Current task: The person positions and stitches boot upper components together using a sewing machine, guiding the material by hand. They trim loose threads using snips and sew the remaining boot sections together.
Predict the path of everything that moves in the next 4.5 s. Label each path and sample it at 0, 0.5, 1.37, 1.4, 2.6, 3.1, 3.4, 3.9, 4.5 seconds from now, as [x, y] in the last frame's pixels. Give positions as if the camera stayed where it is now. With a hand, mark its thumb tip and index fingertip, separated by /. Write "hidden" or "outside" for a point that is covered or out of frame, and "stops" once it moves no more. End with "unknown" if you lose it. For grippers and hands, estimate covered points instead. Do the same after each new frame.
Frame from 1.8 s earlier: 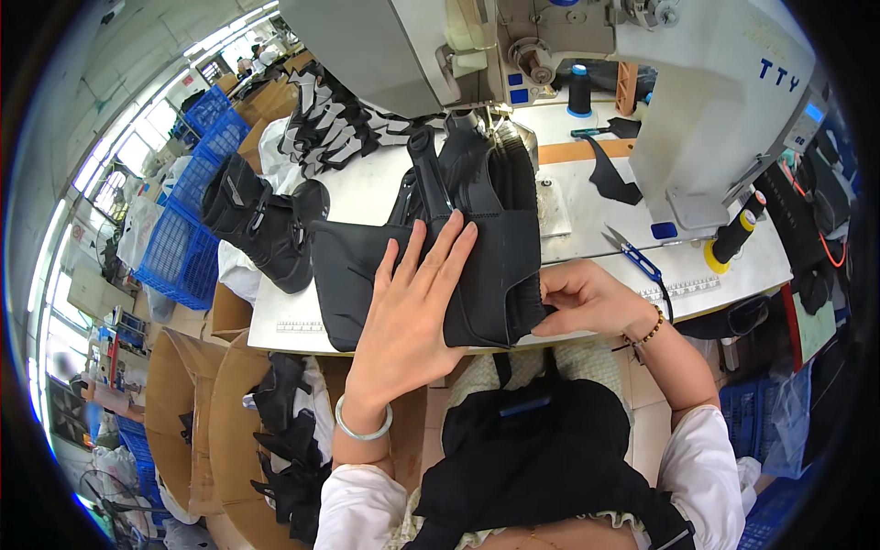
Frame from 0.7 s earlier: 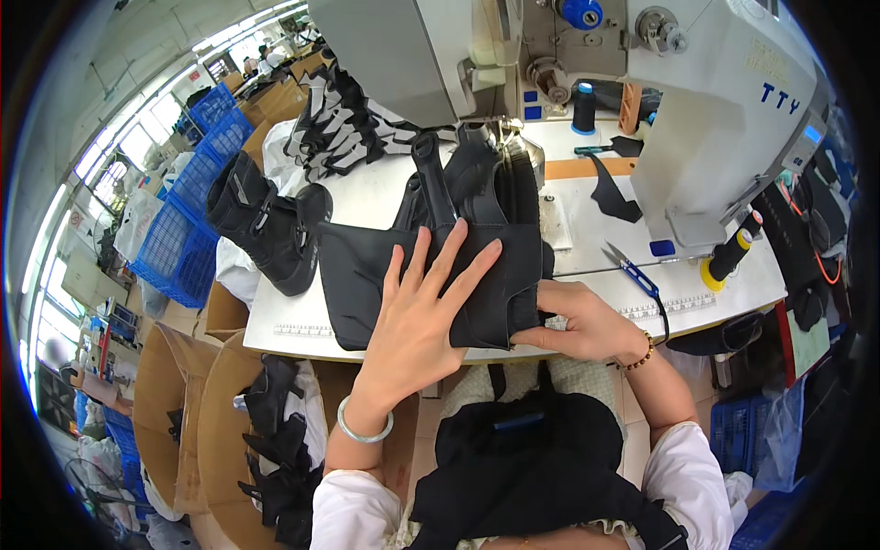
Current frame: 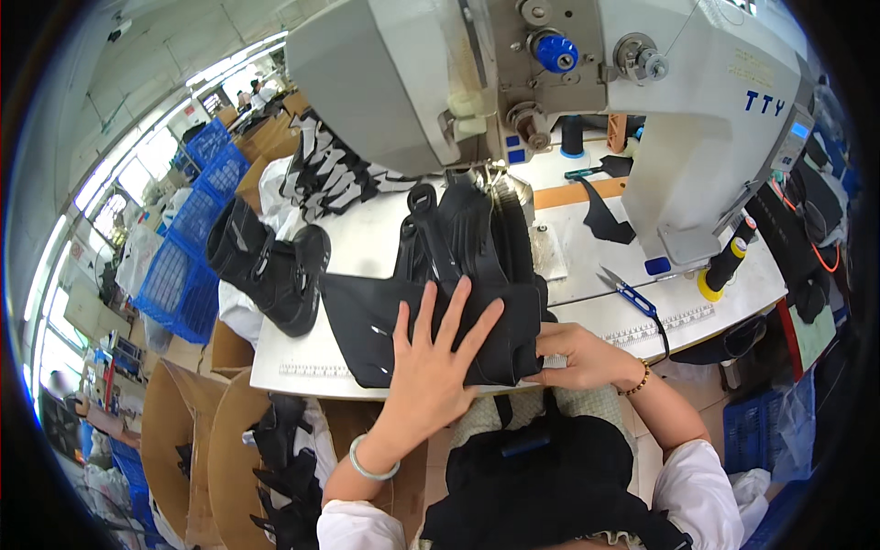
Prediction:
black boot upper: [443, 296] [450, 276] [444, 274] stops
left hand: [477, 380]/[497, 305] [509, 303]/[478, 238] [510, 286]/[500, 240] [510, 287]/[500, 239] [508, 279]/[497, 239] [510, 274]/[491, 241] [512, 276]/[486, 243] [505, 269]/[491, 229] [505, 264]/[483, 243]
right hand: [543, 375]/[520, 363] [519, 243]/[495, 244] [499, 261]/[490, 249] [499, 262]/[489, 250] [504, 268]/[494, 252] [502, 262]/[492, 249] [500, 269]/[492, 255] [501, 270]/[493, 252] [505, 265]/[495, 243]

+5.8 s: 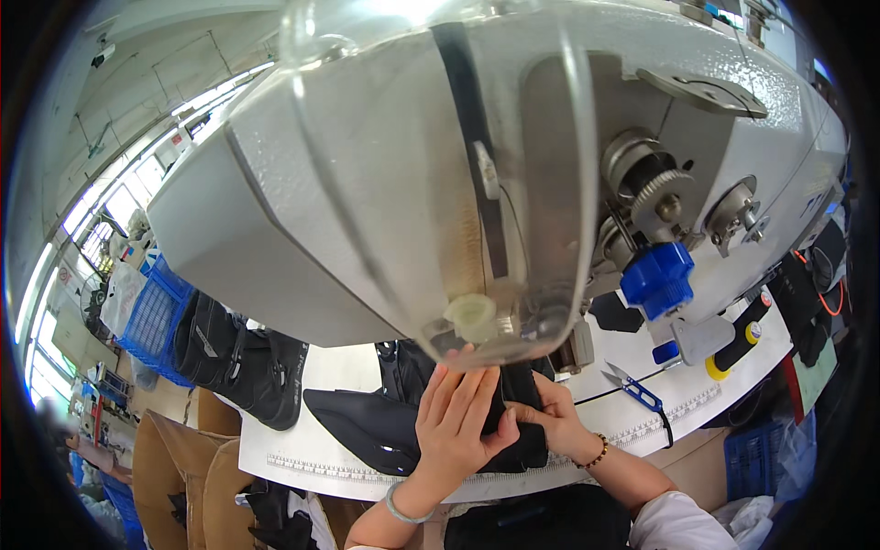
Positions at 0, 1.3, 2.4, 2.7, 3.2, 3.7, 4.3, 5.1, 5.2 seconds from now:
black boot upper: [435, 410] [437, 406] [450, 401] [443, 401] [433, 409] [433, 407] [435, 403] [429, 408] [428, 408]
left hand: [507, 405]/[489, 372] [496, 397]/[490, 359] [487, 451]/[474, 420] [487, 459]/[489, 434] [475, 475]/[492, 435] [467, 472]/[482, 436] [494, 472]/[486, 423] [516, 438]/[487, 368] [517, 439]/[487, 368]
right hand: [505, 414]/[495, 375] [512, 421]/[497, 381] [527, 466]/[533, 440] [533, 468]/[540, 448] [532, 475]/[533, 461] [516, 476]/[521, 459] [520, 440]/[510, 418] [508, 419]/[496, 407] [509, 419]/[496, 408]

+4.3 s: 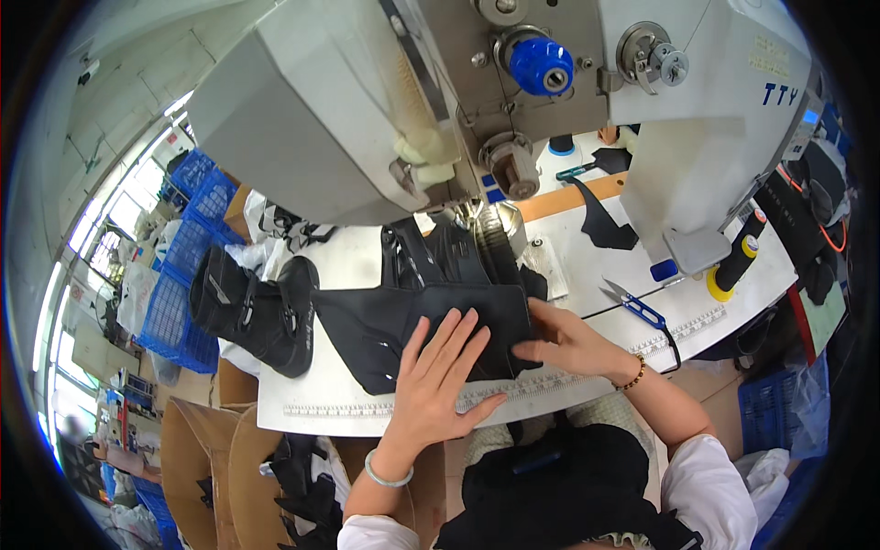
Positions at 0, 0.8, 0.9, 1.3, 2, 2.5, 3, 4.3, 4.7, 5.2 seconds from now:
black boot upper: [433, 313] [427, 318] [426, 318] [428, 321] [427, 315] [429, 314] [423, 313] [422, 307] [417, 302] [426, 302]
left hand: [497, 387]/[481, 327] [514, 346]/[478, 270] [516, 346]/[478, 269] [522, 349]/[478, 278] [519, 338]/[477, 267] [509, 334]/[486, 274] [523, 340]/[484, 277] [502, 318]/[485, 277] [501, 307]/[482, 258] [489, 362]/[477, 327]
right hand: [520, 350]/[509, 328] [506, 328]/[493, 316] [507, 328]/[493, 317] [512, 332]/[493, 310] [506, 314]/[489, 292] [502, 316]/[487, 302] [504, 320]/[490, 304] [502, 312]/[490, 293] [498, 300]/[485, 277] [528, 361]/[527, 335]

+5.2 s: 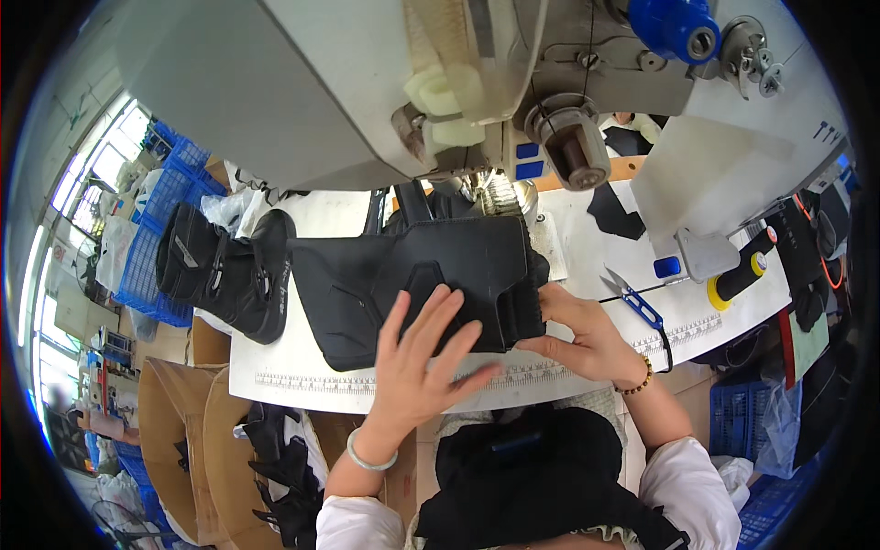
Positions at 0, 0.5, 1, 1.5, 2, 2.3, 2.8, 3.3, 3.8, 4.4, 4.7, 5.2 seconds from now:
black boot upper: [415, 279] [412, 280] [402, 277] [401, 283] [404, 277] [401, 272] [398, 275] [395, 269] [387, 257] [382, 246] [384, 240] [396, 233]
left hand: [481, 351]/[473, 316] [485, 357]/[480, 312] [495, 297]/[488, 240] [502, 294]/[486, 247] [498, 286]/[479, 247] [501, 279]/[494, 238] [498, 274]/[492, 256] [496, 271]/[488, 246] [474, 272]/[479, 240] [448, 268]/[471, 226] [447, 275]/[464, 238] [414, 312]/[427, 263]
right hand: [524, 354]/[525, 326] [527, 345]/[526, 328] [497, 303]/[489, 291] [501, 310]/[500, 300] [496, 297]/[493, 287] [494, 298]/[492, 290] [494, 300]/[501, 302] [486, 296]/[482, 296] [468, 296]/[457, 288] [439, 287]/[430, 270] [454, 284]/[453, 256] [459, 323]/[452, 306]

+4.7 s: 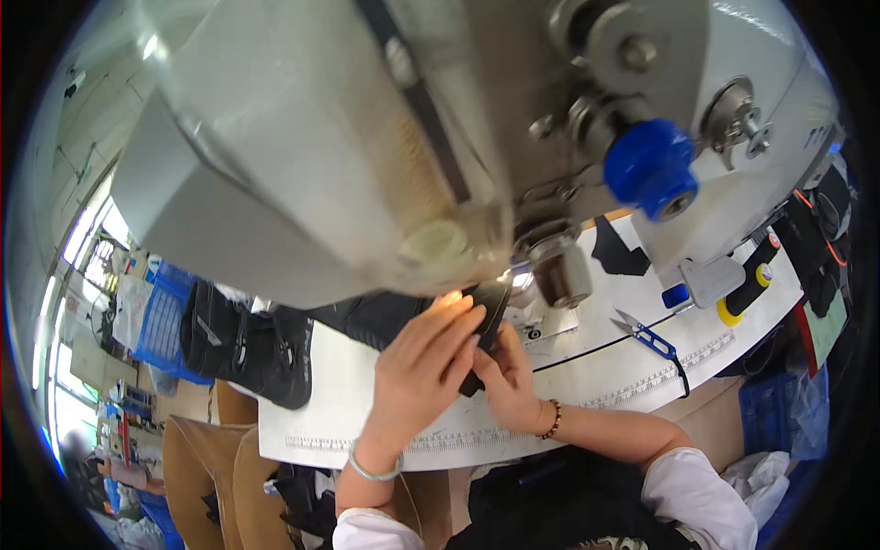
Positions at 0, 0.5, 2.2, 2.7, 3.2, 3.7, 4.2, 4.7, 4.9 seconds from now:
black boot upper: [399, 319] [409, 308] [403, 324] [405, 323] [411, 330] [417, 316] [414, 319] [404, 321] [412, 324]
left hand: [461, 346]/[472, 313] [434, 378]/[442, 336] [495, 319]/[482, 308] [491, 326]/[493, 301] [484, 329]/[486, 323] [466, 317]/[474, 315] [465, 315]/[473, 306] [456, 309]/[469, 306] [457, 304]/[468, 306]
right hand: [468, 352]/[465, 326] [476, 386]/[469, 372] [477, 375]/[474, 362] [560, 264]/[557, 250] [541, 272]/[524, 251] [556, 277]/[538, 251] [561, 277]/[545, 265] [555, 281]/[553, 274] [552, 282]/[549, 276]

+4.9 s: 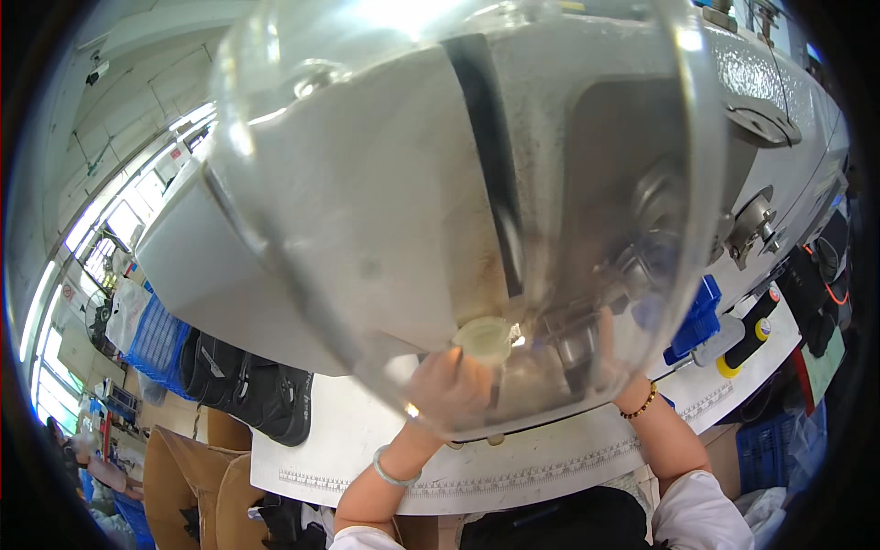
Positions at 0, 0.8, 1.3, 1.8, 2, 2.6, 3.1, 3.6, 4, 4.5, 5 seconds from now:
black boot upper: [424, 380] [453, 389] [470, 394] [414, 397] [415, 396] [413, 427] [413, 426] [413, 411] [422, 410] [414, 409] [413, 415]
left hand: [468, 363]/[479, 366] [456, 370]/[466, 370] [443, 367]/[453, 346] [482, 399]/[474, 360] [466, 399]/[456, 353] [484, 393]/[461, 333] [491, 383]/[475, 344] [493, 411]/[493, 379] [474, 405]/[490, 379] [483, 409]/[494, 377] [491, 396]/[484, 365]
right hand: [560, 343]/[558, 338] [555, 337]/[548, 330] [552, 324]/[540, 312] [540, 371]/[531, 350] [512, 393]/[508, 361] [494, 407]/[482, 385] [495, 406]/[485, 391] [497, 416]/[494, 406] [516, 430]/[494, 409] [518, 444]/[510, 436] [502, 429]/[505, 424]

